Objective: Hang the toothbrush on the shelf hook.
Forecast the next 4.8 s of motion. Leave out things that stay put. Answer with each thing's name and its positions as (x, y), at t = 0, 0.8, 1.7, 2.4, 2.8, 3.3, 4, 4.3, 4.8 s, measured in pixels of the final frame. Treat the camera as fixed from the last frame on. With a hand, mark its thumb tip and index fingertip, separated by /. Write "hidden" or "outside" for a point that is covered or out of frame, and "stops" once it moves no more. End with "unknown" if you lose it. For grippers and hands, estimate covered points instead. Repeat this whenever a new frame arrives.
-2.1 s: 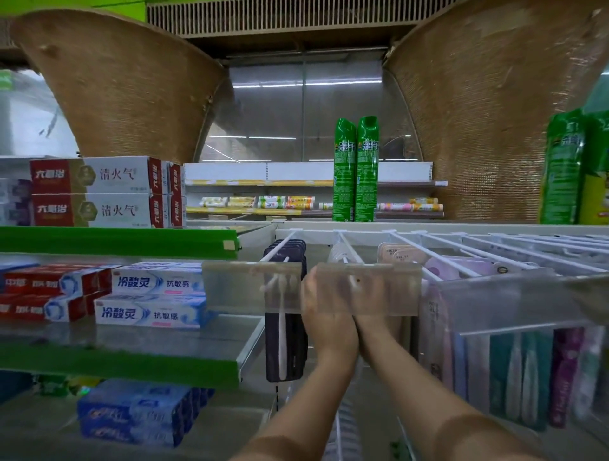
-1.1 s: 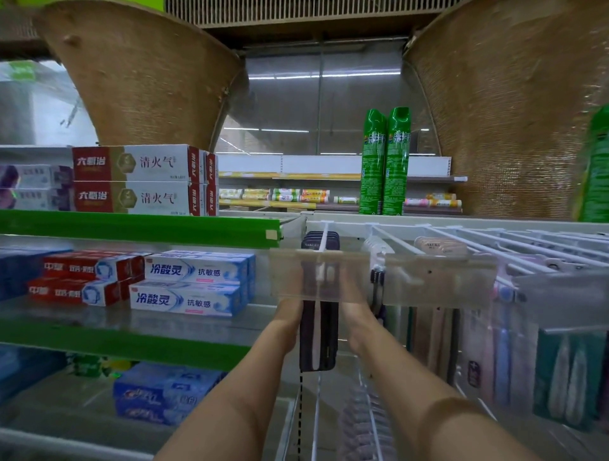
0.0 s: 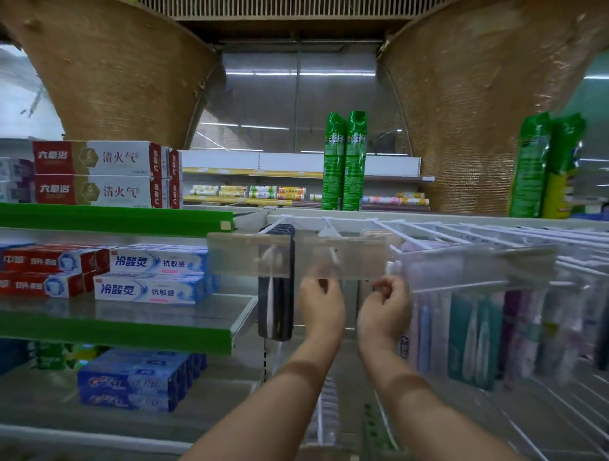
beige toothbrush packs: (373, 276) (380, 283) (375, 295) stops
lilac twin toothbrush packs: (421, 318) (421, 318) (416, 304) (414, 296) (414, 301) stops
teal toothbrush packs: (475, 325) (475, 325) (475, 325) (475, 325) (459, 316) (459, 318) (456, 303) (457, 303) (463, 313)
left hand: (332, 267)/(338, 275) (392, 263)/(402, 271) (405, 285)/(403, 282) (397, 281)/(399, 281) (389, 296)/(386, 288) (413, 315)/(424, 309) (458, 296)/(462, 294) (460, 305)/(462, 299) (462, 311)/(447, 293)
right hand: (377, 295)/(371, 287) (390, 279)/(385, 269) (433, 288)/(426, 293) (466, 312)/(468, 297) (481, 307)/(487, 288) (478, 298)/(469, 296) (472, 294)/(462, 293) (475, 301)/(480, 290) (545, 321)/(543, 318)

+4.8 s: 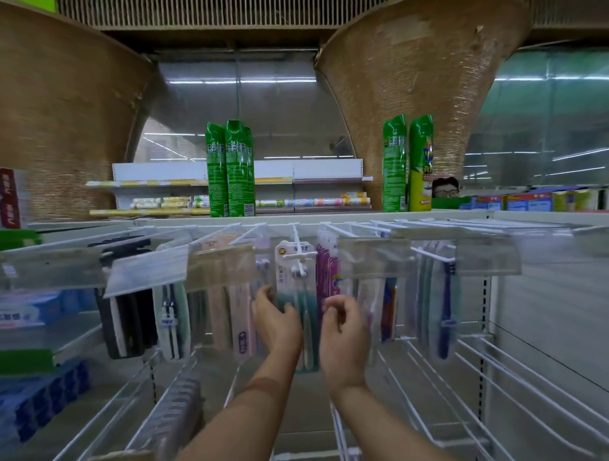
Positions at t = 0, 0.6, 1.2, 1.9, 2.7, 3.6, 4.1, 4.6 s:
magenta toothbrush packs: (329, 285) (337, 296) (339, 295) (339, 302) (335, 305) stops
clear packs of dark blue toothbrushes: (443, 302) (443, 302) (443, 302) (447, 305) (451, 302) (418, 355) hidden hidden
pink children's toothbrush packs: (173, 423) (173, 423) (173, 423) (173, 423) (173, 423) (173, 423) (173, 423) (162, 455)
left hand: (286, 305)/(276, 289) (342, 278)/(343, 283) (346, 270)/(337, 266) (378, 301)/(358, 280) (437, 308)/(429, 305) outside outside (148, 444)/(157, 452)
right hand: (331, 307)/(322, 305) (379, 276)/(385, 266) (371, 265)/(365, 264) (468, 293)/(471, 284) (445, 305)/(437, 298) outside outside (160, 439)/(194, 416)

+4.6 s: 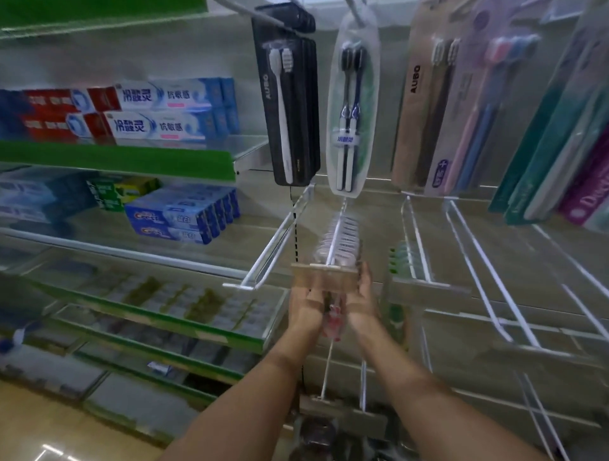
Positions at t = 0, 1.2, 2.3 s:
left hand: (326, 268)/(330, 276) (338, 283)/(321, 279) (399, 287)/(393, 278)
right hand: (342, 266)/(365, 253) (345, 285)/(356, 265) (407, 284)/(407, 271)

